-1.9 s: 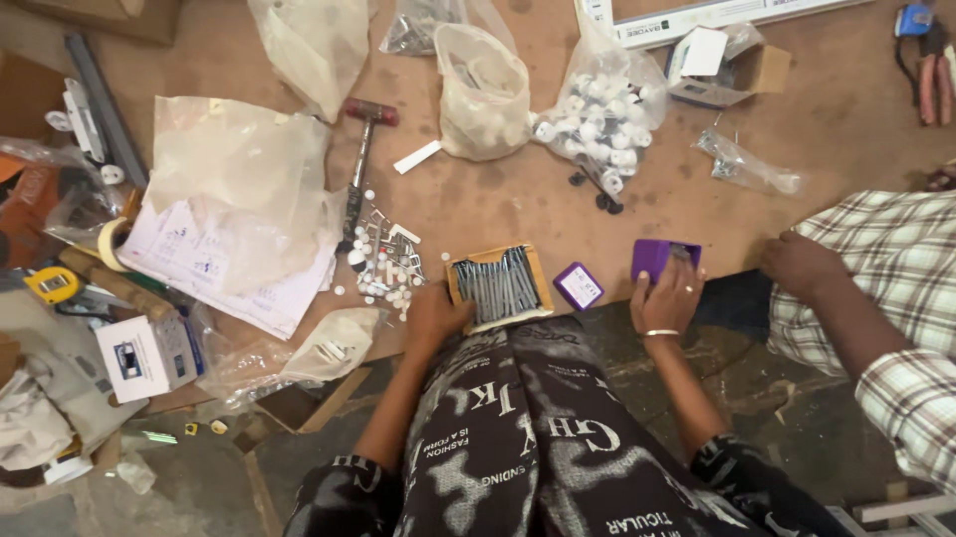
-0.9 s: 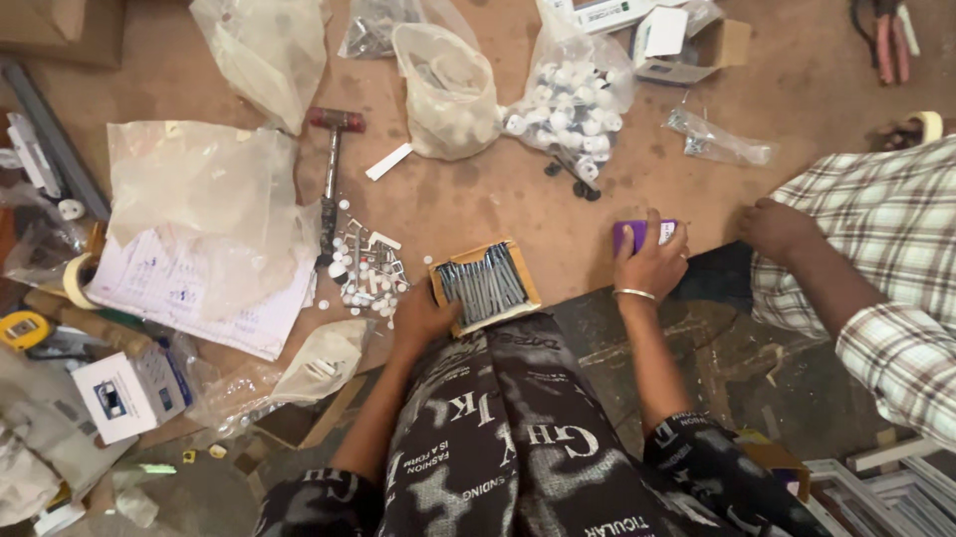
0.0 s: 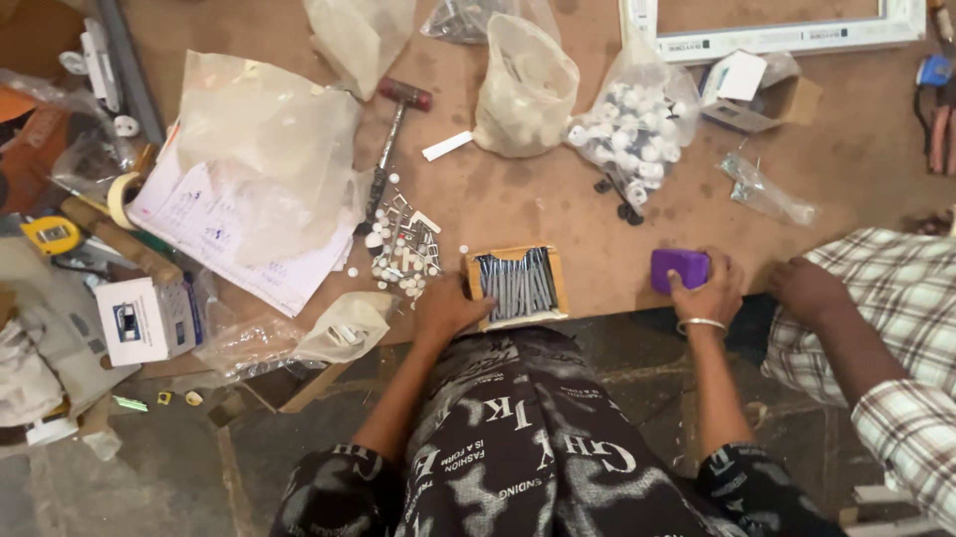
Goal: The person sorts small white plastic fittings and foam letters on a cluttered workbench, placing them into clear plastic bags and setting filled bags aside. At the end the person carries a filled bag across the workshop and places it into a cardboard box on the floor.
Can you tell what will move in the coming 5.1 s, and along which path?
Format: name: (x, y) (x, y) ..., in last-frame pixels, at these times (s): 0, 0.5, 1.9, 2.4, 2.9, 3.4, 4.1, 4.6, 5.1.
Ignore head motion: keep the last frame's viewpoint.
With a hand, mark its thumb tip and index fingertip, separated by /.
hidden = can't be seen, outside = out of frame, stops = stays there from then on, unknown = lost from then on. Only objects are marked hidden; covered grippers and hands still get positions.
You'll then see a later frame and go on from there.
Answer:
small purple plastic box: (672, 270) (585, 271) (589, 282) (613, 280) (613, 276) (592, 283) hidden hidden hidden
purple lid with white label: (701, 267) (598, 268) (597, 271) (603, 274) (596, 273) (595, 271) hidden hidden hidden
left hand: (491, 300)/(461, 278) (576, 286)/(594, 232) (578, 284)/(593, 250) (582, 289)/(593, 253) (565, 280)/(587, 253) (571, 276)/(585, 255) (590, 232)/(581, 249) (594, 247)/(579, 262) (602, 236)/(594, 234)
right hand: (669, 276)/(702, 250) (576, 284)/(597, 238) (591, 292)/(608, 251) (589, 293)/(613, 253) (591, 287)/(604, 263) (599, 247)/(589, 248) (605, 244)/(596, 266) (759, 289)/(763, 290) (613, 236)/(613, 238)

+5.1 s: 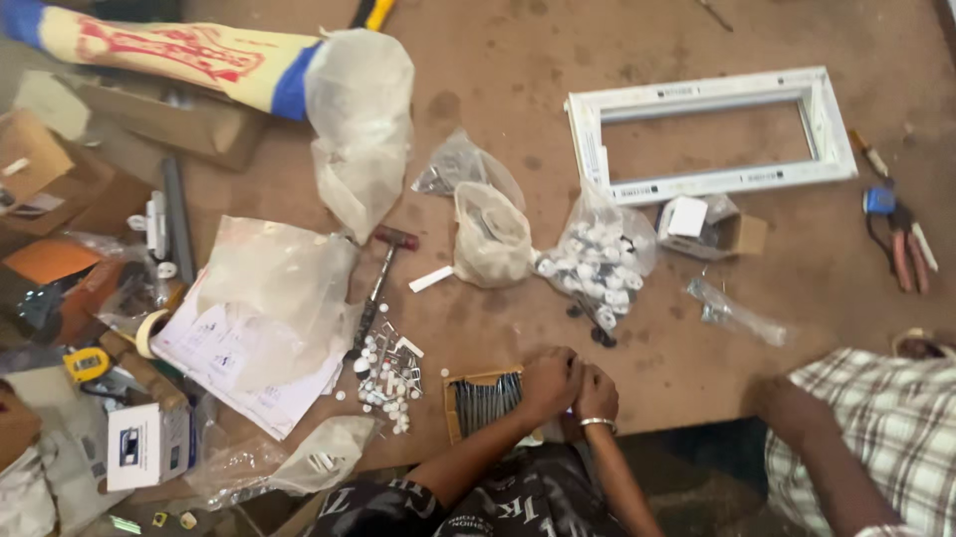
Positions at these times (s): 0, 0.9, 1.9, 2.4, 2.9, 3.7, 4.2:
clear bag of white plastic fittings: (600, 261) (595, 257) (649, 254) (472, 494) outside outside outside
small clear bag of metal hardware: (456, 167) (449, 171) (414, 208) outside hidden hidden hidden
left hand: (581, 357)/(575, 355) (503, 193)/(482, 162) (396, 222)/(395, 190) outside/(413, 525) outside outside outside
right hand: (595, 355)/(599, 356) (568, 227)/(592, 211) (724, 229)/(690, 206) (486, 403)/(457, 429) outside outside outside

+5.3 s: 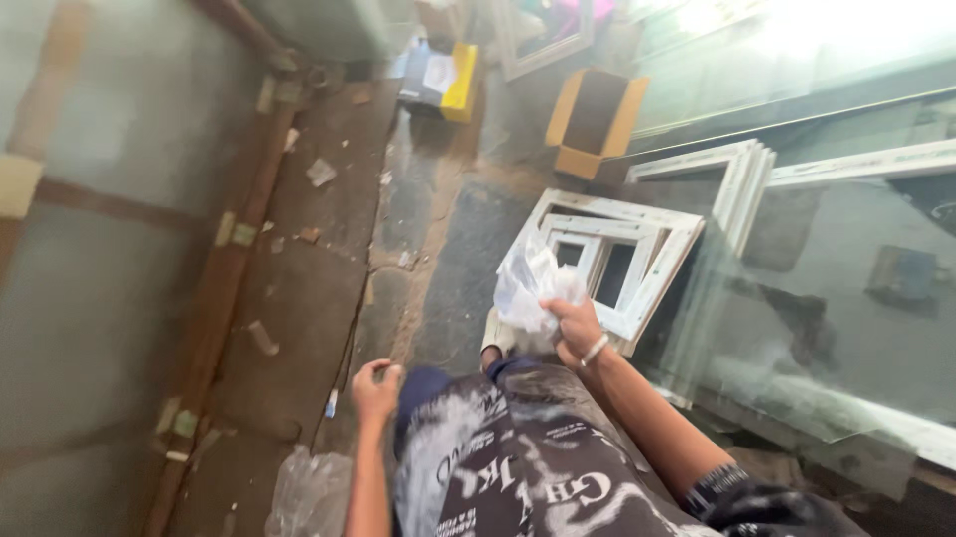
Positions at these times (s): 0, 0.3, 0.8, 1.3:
clear bag of white plastic fittings: (536, 288) (560, 189) (593, 84) (609, 58)
left hand: (396, 364)/(385, 358) (418, 335)/(413, 340) (404, 132)/(401, 146) (501, 69)/(496, 82)
right hand: (543, 300)/(546, 280) (561, 172)/(566, 155) (593, 71)/(610, 62) (600, 106)/(618, 107)

